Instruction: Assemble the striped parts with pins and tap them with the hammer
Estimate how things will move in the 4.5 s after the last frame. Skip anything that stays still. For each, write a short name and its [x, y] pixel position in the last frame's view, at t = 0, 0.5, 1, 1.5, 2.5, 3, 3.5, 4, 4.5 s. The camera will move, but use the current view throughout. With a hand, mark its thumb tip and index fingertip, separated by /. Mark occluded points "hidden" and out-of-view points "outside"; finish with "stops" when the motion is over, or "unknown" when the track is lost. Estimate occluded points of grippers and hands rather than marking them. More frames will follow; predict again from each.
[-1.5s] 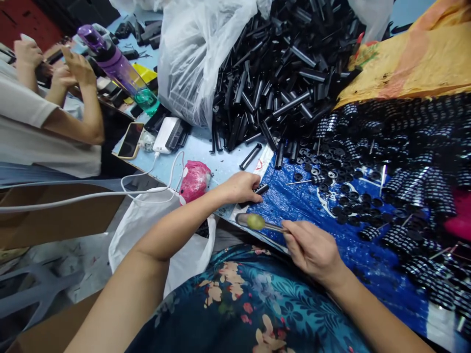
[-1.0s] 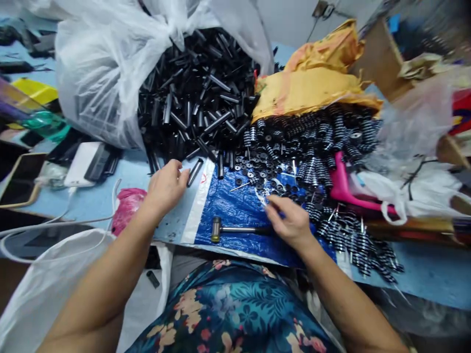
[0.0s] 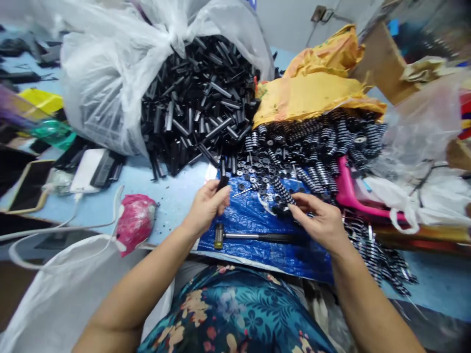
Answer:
small hammer with yellow tip: [256, 237] [256, 237] [256, 237] [256, 237] [253, 224] [220, 245] [254, 236] [258, 237] [258, 237]
black plastic holder: [222, 186] [232, 209] [247, 216] [246, 217] [211, 214] [211, 214] [138, 290] hidden hidden
striped disc roller on a pin: [284, 194] [260, 222] [271, 219] [257, 229] [207, 213] [208, 214] [138, 287] hidden hidden
left hand: [233, 190]/[227, 191] [243, 208]/[239, 216] [265, 223]/[256, 222] [253, 215]/[249, 231] [214, 222]/[211, 217] [218, 225]/[208, 216] [176, 254]/[176, 239] [234, 169]/[227, 170] [214, 194]/[213, 198]
right hand: [292, 206]/[292, 197] [264, 206]/[250, 215] [281, 201]/[261, 202] [247, 248]/[268, 212] [257, 232]/[253, 227] [232, 246]/[226, 237] [251, 236]/[250, 229] [310, 184]/[312, 177] [294, 202]/[276, 206]

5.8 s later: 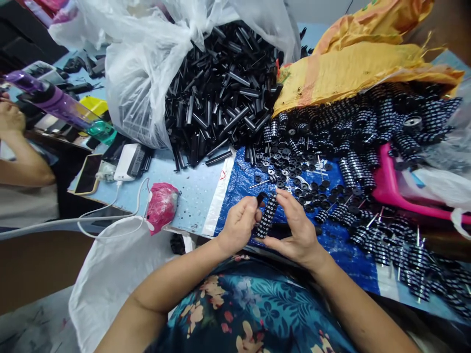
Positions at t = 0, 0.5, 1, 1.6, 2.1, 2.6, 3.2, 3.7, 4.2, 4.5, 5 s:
small hammer with yellow tip: [274, 229] [274, 229] [265, 218] [240, 235] [264, 226] [273, 228] stops
black plastic holder: [258, 202] [258, 215] [227, 203] [227, 203] [163, 270] hidden hidden hidden hidden hidden hidden
striped disc roller on a pin: [267, 217] [259, 223] [223, 202] [225, 202] [163, 268] hidden hidden hidden hidden hidden hidden
black plastic holder: [219, 158] [219, 158] [219, 158] [219, 158] [219, 158] [229, 170] [231, 195] [247, 200] [254, 204] [260, 217] [252, 224]
striped disc roller on a pin: hidden hidden hidden hidden hidden hidden [302, 204] [285, 212] [265, 212] [263, 219] [255, 225]
left hand: [261, 202]/[264, 212] [267, 215]/[266, 209] [227, 211]/[225, 205] [228, 213]/[221, 208] [212, 179]/[213, 171] [226, 177]/[227, 176] [239, 188]/[232, 183] [263, 203]/[259, 200] [263, 205]/[261, 212] [264, 204]/[265, 210] [259, 212]/[258, 214]
right hand: [263, 234]/[280, 200] [256, 233]/[271, 203] [271, 225]/[268, 218] [247, 238]/[241, 229] [270, 220]/[269, 211] [355, 166]/[357, 162] [320, 192]/[294, 189] [297, 191]/[276, 193] [260, 234]/[281, 196] [253, 241]/[275, 211] [249, 244]/[265, 211]

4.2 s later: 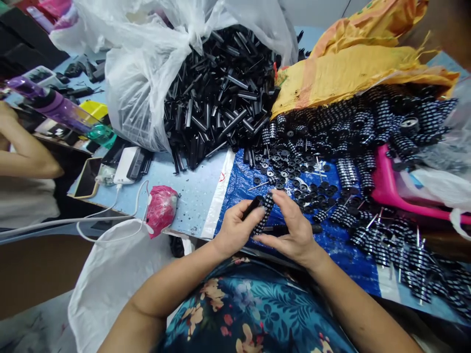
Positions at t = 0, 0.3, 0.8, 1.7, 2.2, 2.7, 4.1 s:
small hammer with yellow tip: [276, 230] [276, 230] [276, 230] [258, 220] [264, 228] [273, 224] [273, 224]
black plastic holder: [252, 207] [258, 220] [251, 227] [225, 209] [165, 263] hidden hidden
striped disc roller on a pin: [263, 215] [261, 222] [253, 228] [223, 208] [166, 260] hidden hidden
left hand: [262, 208]/[260, 215] [262, 207]/[264, 212] [257, 215]/[256, 217] [233, 220]/[224, 213] [192, 251]/[191, 238] [220, 150]/[220, 153] [219, 179]/[218, 177]
right hand: [259, 237]/[279, 199] [252, 244]/[273, 214] [248, 248]/[264, 214] [259, 226]/[255, 215] [266, 231]/[261, 224] [327, 192]/[325, 187] [293, 196]/[271, 202]

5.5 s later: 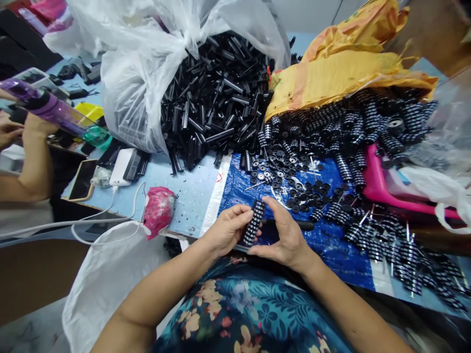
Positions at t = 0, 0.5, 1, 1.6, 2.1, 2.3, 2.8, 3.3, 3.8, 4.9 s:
small hammer with yellow tip: [271, 225] [273, 215] [246, 234] [270, 230] stops
black plastic holder: [251, 223] [227, 206] [226, 205] hidden hidden hidden hidden hidden hidden hidden
striped disc roller on a pin: [254, 223] [224, 206] [223, 204] hidden hidden hidden hidden hidden hidden hidden
black plastic holder: hidden hidden hidden hidden [228, 137] [227, 135] [239, 191] [229, 194] stops
short striped disc stack on a pin: hidden hidden hidden hidden hidden hidden hidden hidden [240, 158] [236, 214]
left hand: [254, 213]/[252, 214] [229, 215]/[223, 211] [230, 214]/[221, 207] [210, 230]/[210, 227] [230, 142]/[222, 139] [227, 139]/[220, 144] [239, 196]/[232, 204] [265, 149]/[264, 151] [244, 150]/[242, 156] [248, 196]/[244, 205]
right hand: [251, 248]/[270, 205] [274, 224]/[268, 215] [251, 238]/[244, 228] [266, 186]/[262, 186] [380, 246]/[373, 237] [469, 275]/[462, 268] [345, 230]/[340, 222] [291, 196]/[285, 192] [273, 167]/[274, 151] [328, 157]/[323, 161]

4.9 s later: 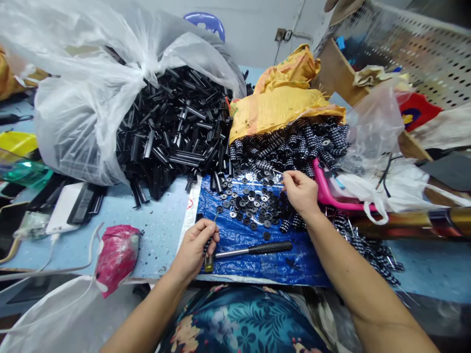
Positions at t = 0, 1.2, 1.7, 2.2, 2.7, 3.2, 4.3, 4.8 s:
black plastic holder: [199, 221] [199, 221] [199, 221] [199, 221] [199, 221] [199, 221] [199, 221] [163, 242]
short striped disc stack on a pin: [208, 245] [214, 244] [237, 243] [241, 243] [238, 246] [209, 249] [208, 237] [192, 249]
small black discs: hidden [249, 221] [253, 227] [251, 232] [249, 236] [212, 236] hidden hidden
left hand: [217, 224]/[216, 233] [222, 226]/[224, 235] [248, 239]/[243, 250] [248, 241]/[242, 254] [247, 243]/[241, 255] [207, 235]/[215, 231] [215, 220]/[215, 227] [207, 246]/[204, 245]
right hand: [284, 174]/[281, 177] [254, 229]/[246, 225] [256, 224]/[246, 222] [255, 230]/[248, 228] [251, 236]/[244, 232] [267, 224]/[262, 217] [266, 230]/[259, 224] [260, 226]/[254, 221]

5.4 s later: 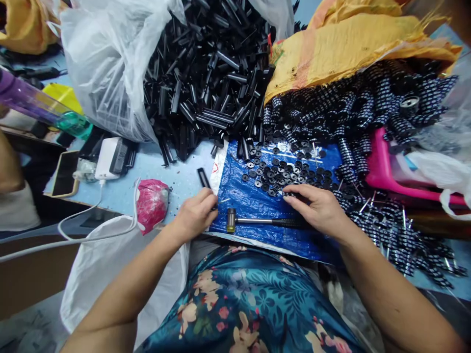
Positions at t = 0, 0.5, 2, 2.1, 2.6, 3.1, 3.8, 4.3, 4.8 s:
black plastic holder: [205, 180] [225, 174] stops
short striped disc stack on a pin: [211, 207] [214, 208] [254, 219] [253, 219] [254, 221] [253, 218] [252, 219] [244, 211] [234, 208]
small bunch of black discs: [289, 194] [247, 177] [276, 209] [275, 208] [269, 214] [269, 207] [266, 211] [257, 201] hidden
left hand: [214, 204]/[217, 205] [220, 187]/[224, 196] [264, 216]/[258, 220] [263, 216]/[258, 221] [264, 217]/[256, 203] [260, 214]/[257, 211] [263, 221]/[260, 216] [252, 211]/[253, 197] [238, 186]/[241, 184]
right hand: [286, 198]/[281, 191] [252, 177]/[248, 180] [272, 213]/[264, 203] [271, 213]/[264, 203] [266, 221]/[261, 208] [271, 204]/[267, 197] [268, 209]/[262, 205] [262, 201]/[257, 195] unknown

